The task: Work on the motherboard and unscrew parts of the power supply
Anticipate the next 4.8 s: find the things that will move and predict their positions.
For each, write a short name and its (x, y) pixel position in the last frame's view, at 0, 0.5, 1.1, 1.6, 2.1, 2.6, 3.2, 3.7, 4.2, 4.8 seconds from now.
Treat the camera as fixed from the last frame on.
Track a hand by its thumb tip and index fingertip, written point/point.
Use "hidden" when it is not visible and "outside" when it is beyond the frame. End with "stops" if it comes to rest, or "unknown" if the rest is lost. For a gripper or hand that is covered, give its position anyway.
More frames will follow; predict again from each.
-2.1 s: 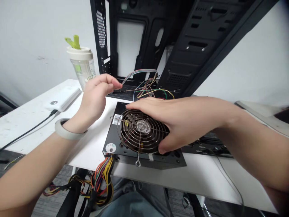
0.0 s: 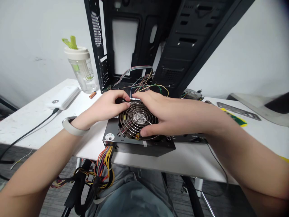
round wire fan grille: (140, 119) (140, 119) (141, 118) (127, 116) (84, 111) (83, 101) stops
black power supply unit: (139, 128) (139, 128) (137, 127) (122, 124) (77, 118) (81, 111) (79, 109) stops
black motherboard: (192, 138) (192, 138) (192, 138) (192, 138) (192, 138) (192, 138) (196, 122) (184, 127) (174, 123) (186, 124)
left hand: (129, 104)/(130, 102) (128, 100)/(128, 100) (119, 90)/(119, 97) (109, 87)/(108, 86) (108, 138)/(107, 108) (112, 134)/(113, 109) (157, 144)/(152, 120) (147, 157)/(145, 128) (141, 148)/(128, 125) (148, 143)/(141, 124)
right hand: (139, 133)/(130, 97) (155, 102)/(148, 81) (171, 158)/(169, 128) (140, 168)/(150, 129) (97, 185)/(104, 134) (260, 160)/(252, 139) (237, 120)/(235, 117) (222, 139)/(226, 126) (207, 138)/(210, 121) (220, 124)/(217, 116)

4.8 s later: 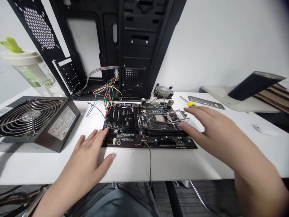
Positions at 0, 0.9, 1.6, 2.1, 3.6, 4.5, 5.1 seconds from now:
thin green and grey wire: (150, 166) (150, 166) (147, 164) (142, 165) (242, 129) stops
left hand: (111, 151)/(107, 130) (140, 162)/(139, 139) (140, 161)/(137, 141) (140, 162)/(136, 142) (139, 161)/(137, 144) (139, 160)/(137, 144) (143, 163)/(138, 144)
right hand: (178, 122)/(178, 112) (151, 116)/(148, 113) (141, 143)/(138, 143) (139, 138)/(141, 146) (261, 64)/(253, 71) (158, 131)/(151, 123) (147, 139)/(137, 127)

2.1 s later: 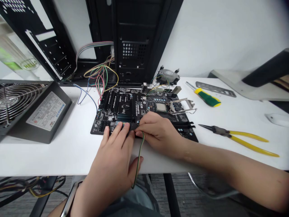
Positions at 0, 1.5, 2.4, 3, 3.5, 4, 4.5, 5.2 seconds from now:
thin green and grey wire: (139, 157) (276, 119) stops
right hand: (136, 129)/(139, 137) outside/(288, 44) (158, 122)/(150, 112) (146, 129)/(135, 116) (146, 131)/(137, 117) (142, 134)/(140, 125) (195, 96)/(207, 112) (184, 93)/(199, 114)

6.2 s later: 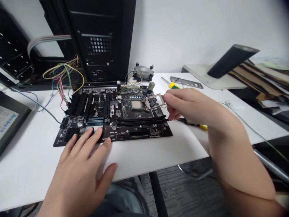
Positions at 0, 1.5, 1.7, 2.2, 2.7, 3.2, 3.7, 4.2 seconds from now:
black motherboard: (114, 115) (118, 114) (119, 114) (119, 114) stops
left hand: (108, 161)/(109, 142) (119, 159)/(105, 134) (119, 156)/(103, 133) (120, 154)/(104, 128) (114, 152)/(102, 132) (115, 154)/(102, 131) (116, 154)/(105, 127) (110, 153)/(103, 130)
right hand: (157, 96)/(169, 110) (110, 144)/(109, 126) (112, 143)/(109, 125) (111, 143)/(109, 124) (112, 142)/(109, 124) (111, 143)/(109, 121) (112, 142)/(109, 122) (114, 141)/(108, 122)

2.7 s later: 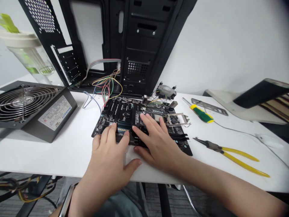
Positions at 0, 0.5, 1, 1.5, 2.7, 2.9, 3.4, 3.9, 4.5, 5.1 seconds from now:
left hand: (135, 154)/(126, 134) (134, 156)/(126, 133) (135, 157)/(129, 130) (131, 154)/(128, 132) (129, 153)/(128, 136) (129, 152)/(128, 136) (98, 133)/(100, 126) (99, 120)/(100, 120) (103, 119)/(102, 122) (102, 118)/(99, 121)
right hand: (134, 145)/(133, 128) (134, 145)/(133, 127) (135, 145)/(133, 127) (137, 144)/(132, 127) (177, 112)/(173, 110) (173, 115)/(170, 112) (149, 135)/(144, 132) (115, 164)/(114, 146) stops

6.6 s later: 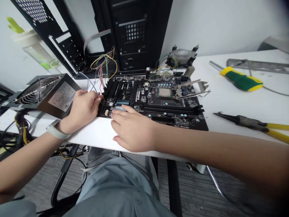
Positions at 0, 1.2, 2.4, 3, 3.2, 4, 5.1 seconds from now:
left hand: (99, 96)/(96, 102) (101, 92)/(104, 94) (101, 89)/(100, 94) (92, 81)/(98, 97) (100, 83)/(100, 91) (108, 88)/(104, 88) (107, 85)/(103, 86)

